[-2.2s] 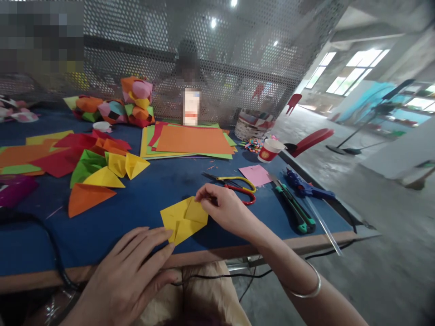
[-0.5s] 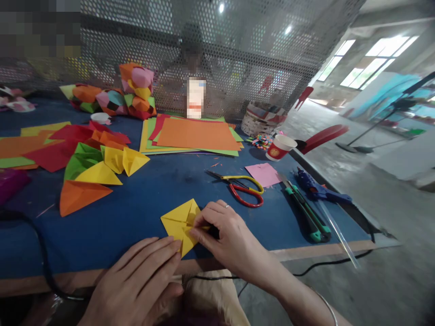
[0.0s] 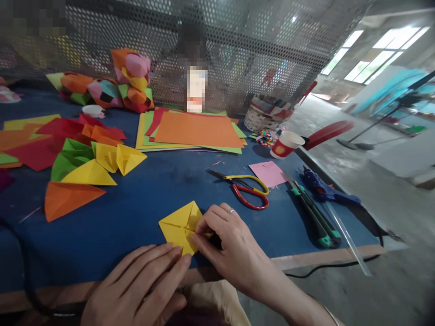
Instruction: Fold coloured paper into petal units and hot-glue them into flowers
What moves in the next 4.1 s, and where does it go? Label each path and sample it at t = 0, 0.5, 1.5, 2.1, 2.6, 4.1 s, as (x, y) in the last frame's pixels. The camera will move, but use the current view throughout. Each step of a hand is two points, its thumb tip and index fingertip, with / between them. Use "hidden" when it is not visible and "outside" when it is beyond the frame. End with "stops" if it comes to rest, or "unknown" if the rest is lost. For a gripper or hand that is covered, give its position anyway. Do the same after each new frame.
yellow folded paper: (183, 229) (185, 229) (185, 230) (186, 231) (188, 228) (176, 191)
left hand: (179, 286)/(186, 262) (180, 288)/(187, 260) (177, 281)/(184, 265) (175, 290)/(181, 277) (188, 213)/(185, 190) (185, 187)/(172, 179)
right hand: (195, 232)/(200, 240) (200, 232)/(200, 224) (194, 245)/(199, 216) (210, 229)/(203, 221) (197, 235)/(200, 218) (178, 183)/(189, 181)

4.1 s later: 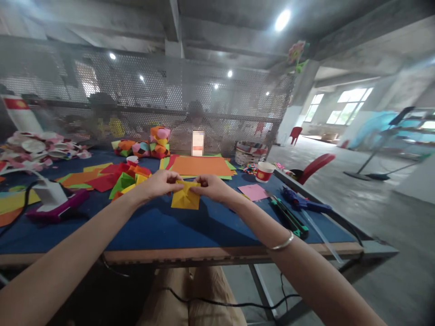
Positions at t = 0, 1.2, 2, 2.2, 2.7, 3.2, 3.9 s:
yellow folded paper: (186, 195) (186, 185) (186, 186) (185, 188) (182, 192) (182, 193) (181, 195)
left hand: (190, 189)/(183, 188) (185, 188)/(182, 182) (183, 187)/(186, 173) (184, 183)/(185, 173) (181, 181)/(185, 182) (187, 183)/(183, 180) (186, 182)/(182, 182)

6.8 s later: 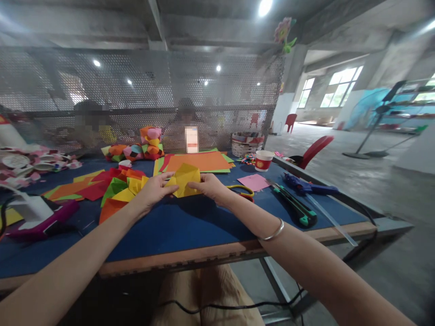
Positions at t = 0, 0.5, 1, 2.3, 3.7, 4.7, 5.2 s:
left hand: (184, 188)/(180, 175) (179, 181)/(174, 164) (179, 182)/(180, 172) (179, 180)/(175, 183) (186, 188)/(182, 187) (188, 191)/(184, 191) (190, 192)/(184, 196)

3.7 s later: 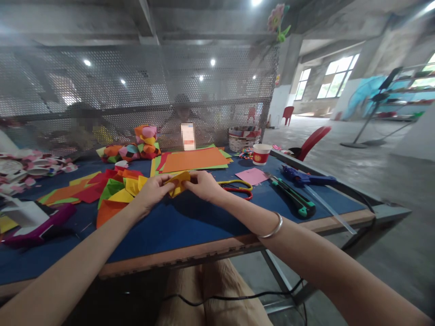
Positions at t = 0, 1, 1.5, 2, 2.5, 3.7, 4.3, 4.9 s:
left hand: (183, 185)/(179, 184) (185, 189)/(181, 189) (187, 189)/(181, 194) (186, 193)/(179, 195) (186, 186)/(181, 185) stops

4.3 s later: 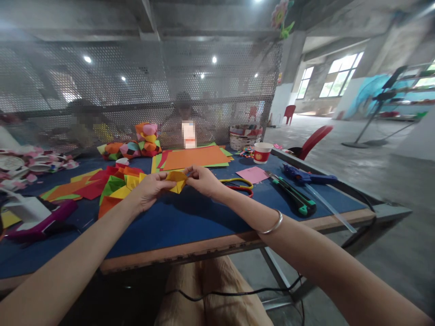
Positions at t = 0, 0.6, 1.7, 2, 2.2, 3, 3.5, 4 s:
left hand: (181, 186)/(180, 179) (178, 189)/(181, 182) (179, 182)/(178, 176) (179, 182)/(178, 176) (179, 183)/(178, 175) (184, 176)/(185, 176) (187, 179)/(184, 180) (183, 179)/(183, 180)
right hand: (185, 182)/(182, 176) (180, 184)/(182, 184) (181, 182)/(178, 182) (179, 185)/(175, 185) (177, 183)/(176, 184) (184, 177)/(182, 179) (184, 175)/(183, 179) (183, 174)/(183, 165)

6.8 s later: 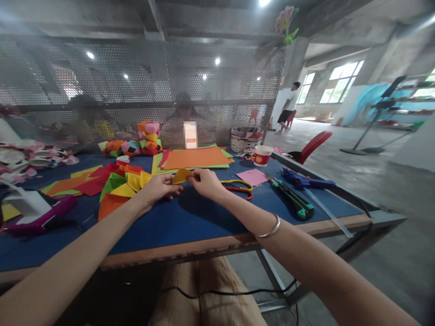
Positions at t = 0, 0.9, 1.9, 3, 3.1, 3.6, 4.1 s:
left hand: (185, 189)/(183, 185) (179, 188)/(179, 187) (175, 181)/(175, 187) (178, 185)/(181, 191) (179, 185)/(179, 193) (177, 185)/(179, 191) (182, 185)/(180, 191)

